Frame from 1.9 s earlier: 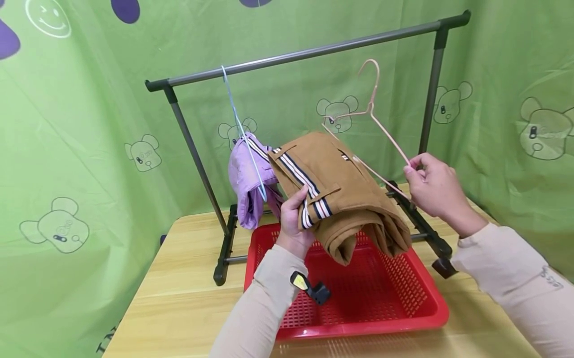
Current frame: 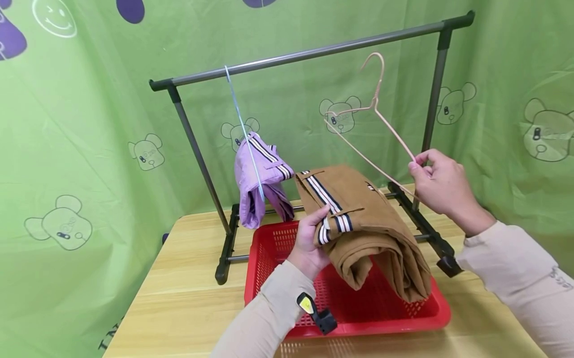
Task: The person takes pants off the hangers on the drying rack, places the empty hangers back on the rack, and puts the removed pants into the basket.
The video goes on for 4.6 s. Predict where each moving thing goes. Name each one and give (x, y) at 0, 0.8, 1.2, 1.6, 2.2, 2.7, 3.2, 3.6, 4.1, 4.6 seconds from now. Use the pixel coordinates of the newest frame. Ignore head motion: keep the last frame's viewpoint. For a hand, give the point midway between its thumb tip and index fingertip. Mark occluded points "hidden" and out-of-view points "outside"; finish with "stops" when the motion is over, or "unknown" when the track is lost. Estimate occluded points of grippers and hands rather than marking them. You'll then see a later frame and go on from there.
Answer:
brown pants: (361, 225) (370, 238) (369, 245) (366, 245) (363, 247) (359, 251) (352, 256) (350, 262) (346, 265) (343, 267)
pink hanger: (376, 126) (374, 126) (373, 128) (374, 129) (375, 129) (375, 128) (373, 128) (375, 127) (374, 122) (376, 110)
left hand: (348, 208) (357, 216) (355, 220) (352, 222) (347, 223) (341, 229) (331, 240) (327, 248) (323, 253) (320, 256)
right hand: (422, 165) (421, 164) (419, 166) (420, 167) (421, 167) (421, 167) (420, 167) (422, 165) (422, 161) (425, 150)

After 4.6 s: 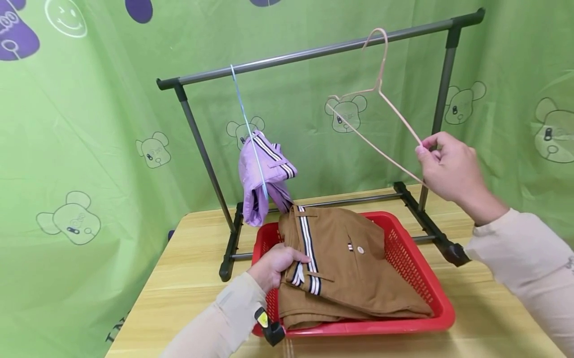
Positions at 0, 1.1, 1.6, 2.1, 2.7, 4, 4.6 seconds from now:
brown pants: (346, 266) (339, 267) (336, 271) stops
pink hanger: (381, 109) (379, 95) (378, 94) (380, 91) (385, 88) (388, 105) (390, 105)
left hand: (323, 255) (303, 251) (305, 236) (329, 247) (341, 268) (340, 273) (335, 258)
right hand: (431, 150) (427, 136) (426, 135) (428, 132) (431, 127) (432, 137) (433, 141)

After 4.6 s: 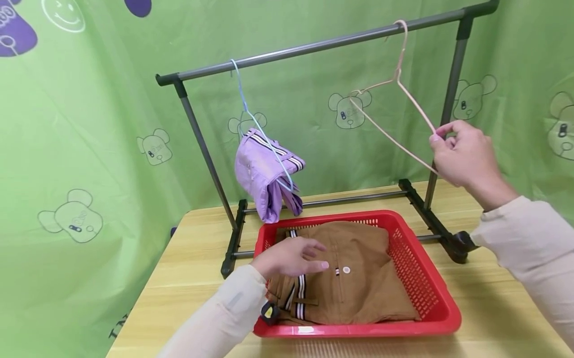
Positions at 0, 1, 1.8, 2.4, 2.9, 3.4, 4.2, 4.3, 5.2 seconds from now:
light blue hanger: (257, 125) (257, 125) (257, 125) (257, 125) (257, 125) (257, 125) (245, 123) (243, 122) (242, 118)
purple pants: (267, 174) (267, 174) (267, 174) (267, 174) (279, 180) (281, 179) (270, 175) (267, 176) (264, 177)
left hand: (341, 257) (305, 235) (269, 171) (280, 155) (291, 147) (297, 144) (265, 154) (259, 155) (240, 165)
right hand: (443, 137) (463, 155) (461, 204) (456, 217) (422, 230) (419, 234) stops

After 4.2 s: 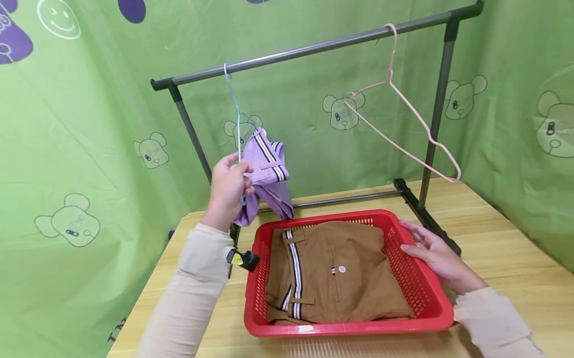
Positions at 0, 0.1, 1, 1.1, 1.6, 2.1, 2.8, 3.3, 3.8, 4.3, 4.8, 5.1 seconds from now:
light blue hanger: (239, 125) (238, 125) (236, 121) (236, 121) (234, 120) (234, 120) (233, 119) (232, 119) (229, 119) (229, 116) (241, 113) (239, 111)
purple pants: (265, 177) (262, 178) (260, 179) (260, 179) (256, 179) (256, 179) (255, 179) (253, 180) (250, 179) (253, 177) (265, 177) (263, 175)
left hand: (260, 155) (253, 157) (235, 167) (235, 167) (232, 165) (229, 164) (229, 162) (225, 160) stops

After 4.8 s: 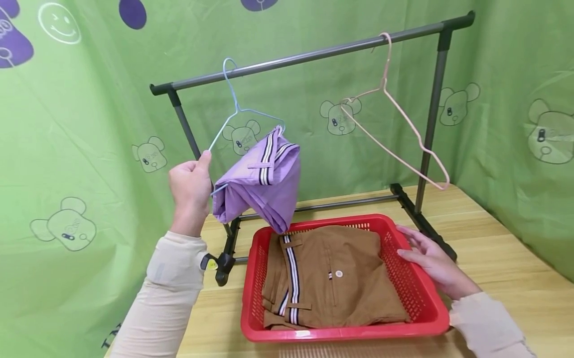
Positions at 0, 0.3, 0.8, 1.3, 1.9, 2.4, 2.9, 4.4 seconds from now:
light blue hanger: (239, 117) (237, 115) (232, 116) (229, 112) (229, 110) (233, 113) (234, 117) (246, 131)
purple pants: (262, 181) (260, 179) (256, 179) (256, 177) (257, 176) (260, 178) (260, 182) (268, 196)
left hand: (222, 162) (221, 163) (220, 165) (216, 165) (214, 167) (212, 171) (211, 175) (222, 187)

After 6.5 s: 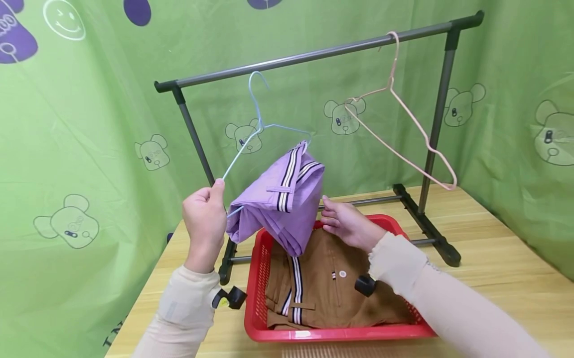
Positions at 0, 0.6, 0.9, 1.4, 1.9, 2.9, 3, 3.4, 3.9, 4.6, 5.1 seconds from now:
light blue hanger: (262, 134) (264, 133) (266, 133) (271, 138) (280, 143) (286, 146) stops
left hand: (236, 193) (237, 193) (238, 192) (245, 194) (256, 196) (258, 199) (258, 199) (262, 200) (261, 203) (265, 203) (267, 204)
right hand: (337, 201) (331, 200) (324, 190) (315, 183) (306, 192) (309, 198) (309, 197) (309, 194) (305, 194) (307, 188) (305, 186)

